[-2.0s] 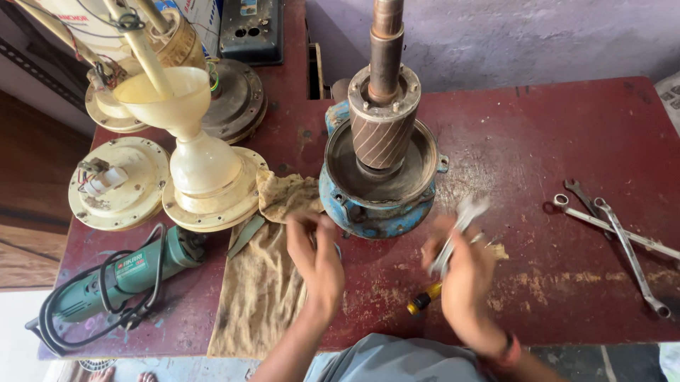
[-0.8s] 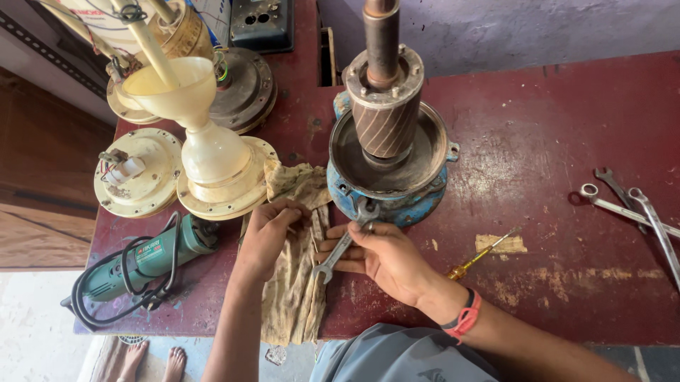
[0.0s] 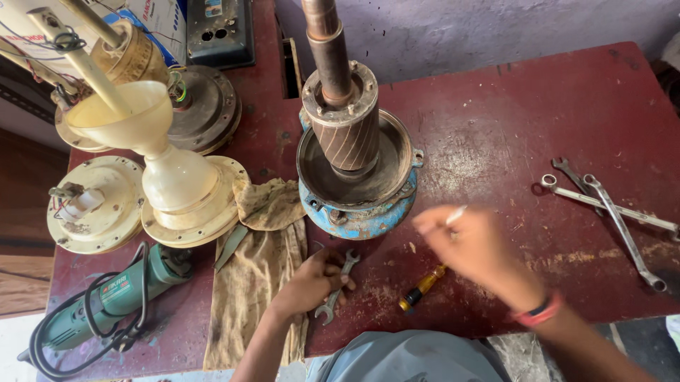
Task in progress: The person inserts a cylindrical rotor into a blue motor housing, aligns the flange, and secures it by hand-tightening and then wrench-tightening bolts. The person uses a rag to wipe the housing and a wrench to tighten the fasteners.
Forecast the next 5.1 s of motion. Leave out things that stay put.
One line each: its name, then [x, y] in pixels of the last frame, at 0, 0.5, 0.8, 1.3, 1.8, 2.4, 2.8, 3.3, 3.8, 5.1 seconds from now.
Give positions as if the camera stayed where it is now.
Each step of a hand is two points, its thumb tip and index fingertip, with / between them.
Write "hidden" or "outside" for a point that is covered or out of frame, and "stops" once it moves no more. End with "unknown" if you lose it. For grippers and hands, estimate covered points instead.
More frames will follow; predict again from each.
silver open-end wrench: [337, 288] [339, 270] [343, 266] [326, 276] stops
silver ring spanner: [623, 231] [616, 219] [548, 224] [509, 228] stops
long silver ring spanner: [611, 207] [611, 207] [611, 207] [600, 202] [584, 209] [542, 176] [258, 312] [244, 326] [285, 310] [268, 326]
stained beige rag: [258, 271] [258, 271] [258, 271] [275, 269] [260, 277] [230, 285] stops
left hand: [345, 276]/[345, 265] [339, 270]/[341, 262] [341, 270]/[345, 261] [292, 225]/[295, 222] [250, 192]/[253, 194] [293, 226]/[295, 197] [336, 228]/[356, 221] [309, 234]/[318, 258] [325, 215]/[339, 242] [318, 220]/[307, 171]
right hand: [428, 230]/[425, 223] [609, 223]/[634, 215] [545, 219]/[551, 210] [597, 211]/[605, 197] [594, 195]/[609, 202] [558, 199]/[560, 182] [369, 253]/[370, 249] [430, 180]/[426, 176] [401, 215]/[395, 210] [299, 308]/[297, 298]

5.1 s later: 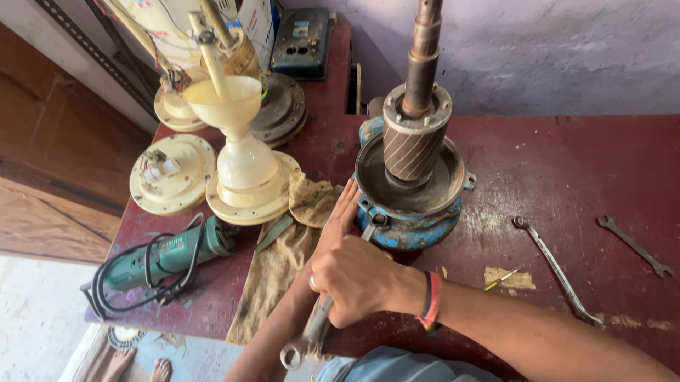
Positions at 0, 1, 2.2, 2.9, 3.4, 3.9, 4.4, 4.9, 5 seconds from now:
blue motor housing with rotor: [410, 180] [405, 184] [405, 181] [400, 187] [400, 183] [433, 166] [443, 170] [440, 165] [440, 165]
long silver ring spanner: [327, 297] [290, 241] [321, 190] [309, 189] [313, 194] [365, 236] [401, 259] [320, 262] [320, 262]
left hand: [366, 225]/[365, 179] [244, 242]/[250, 227] [274, 146]/[279, 162] [260, 141]/[262, 158] [334, 180]/[353, 162] [403, 213]/[384, 175] [423, 241]/[434, 261] [339, 276]/[337, 282] [342, 278]/[331, 291]
right hand: [340, 299]/[340, 289] [315, 236]/[318, 231] [380, 164]/[430, 122] [498, 236]/[501, 227] [434, 179]/[455, 157] [484, 140]/[470, 137] [490, 124]/[476, 128] [411, 254]/[410, 249] [390, 273]/[385, 260]

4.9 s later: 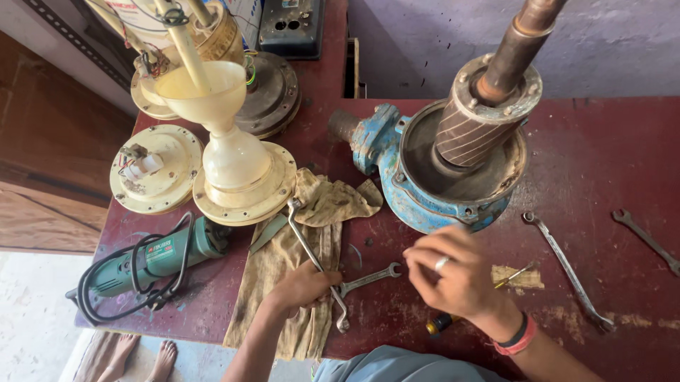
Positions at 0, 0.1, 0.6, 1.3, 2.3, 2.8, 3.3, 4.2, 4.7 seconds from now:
silver open-end wrench: [369, 279] [369, 279] [393, 296] [388, 223] [366, 169] [375, 182] [375, 255] [386, 258] [386, 258]
long silver ring spanner: [318, 264] [318, 266] [306, 275] [317, 289] stops
dark open-end wrench: [648, 241] [648, 241] [648, 241] [648, 241] [648, 241] [648, 241] [642, 236] [383, 217] [388, 219]
left hand: [338, 275]/[336, 281] [341, 277]/[330, 291] [352, 290]/[330, 314] [395, 202]/[394, 218] [367, 167]/[363, 168] [385, 181]/[382, 186] [375, 252]/[376, 249] [384, 190]/[391, 205] [398, 187]/[400, 207]
right hand: [417, 260]/[416, 254] [394, 278]/[388, 264] [407, 307]/[414, 299] [388, 232]/[382, 241] [431, 266]/[418, 266] [425, 261]/[413, 262] [622, 240]/[645, 223] [392, 235]/[386, 231] [424, 256]/[418, 249]

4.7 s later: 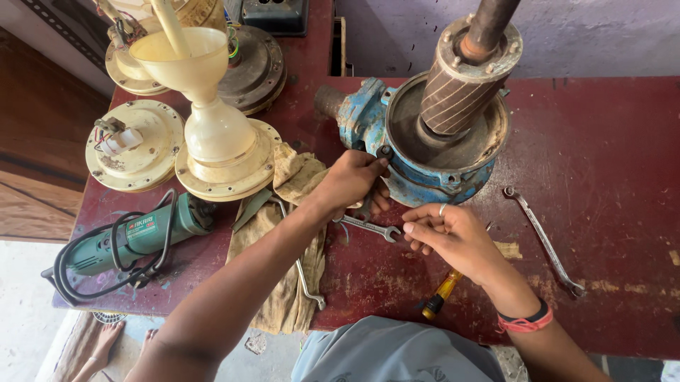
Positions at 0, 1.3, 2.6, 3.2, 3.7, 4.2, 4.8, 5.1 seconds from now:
dark open-end wrench: [372, 187] [387, 192] [385, 194] [368, 173] [368, 140] [366, 138] [375, 171] [363, 166]
left hand: [383, 159]/[385, 180] [388, 158]/[395, 175] [389, 165]/[394, 180] [383, 155]/[384, 177] [370, 150]/[371, 161] [371, 142]/[365, 152] [385, 154]/[390, 171] [385, 154]/[386, 174]
right hand: [408, 227]/[403, 221] [412, 241]/[405, 237] [407, 246]/[400, 244] [408, 244]/[401, 244] [408, 246]/[401, 244] [420, 245]/[412, 241] [404, 245]/[397, 242] [401, 246]/[394, 245]

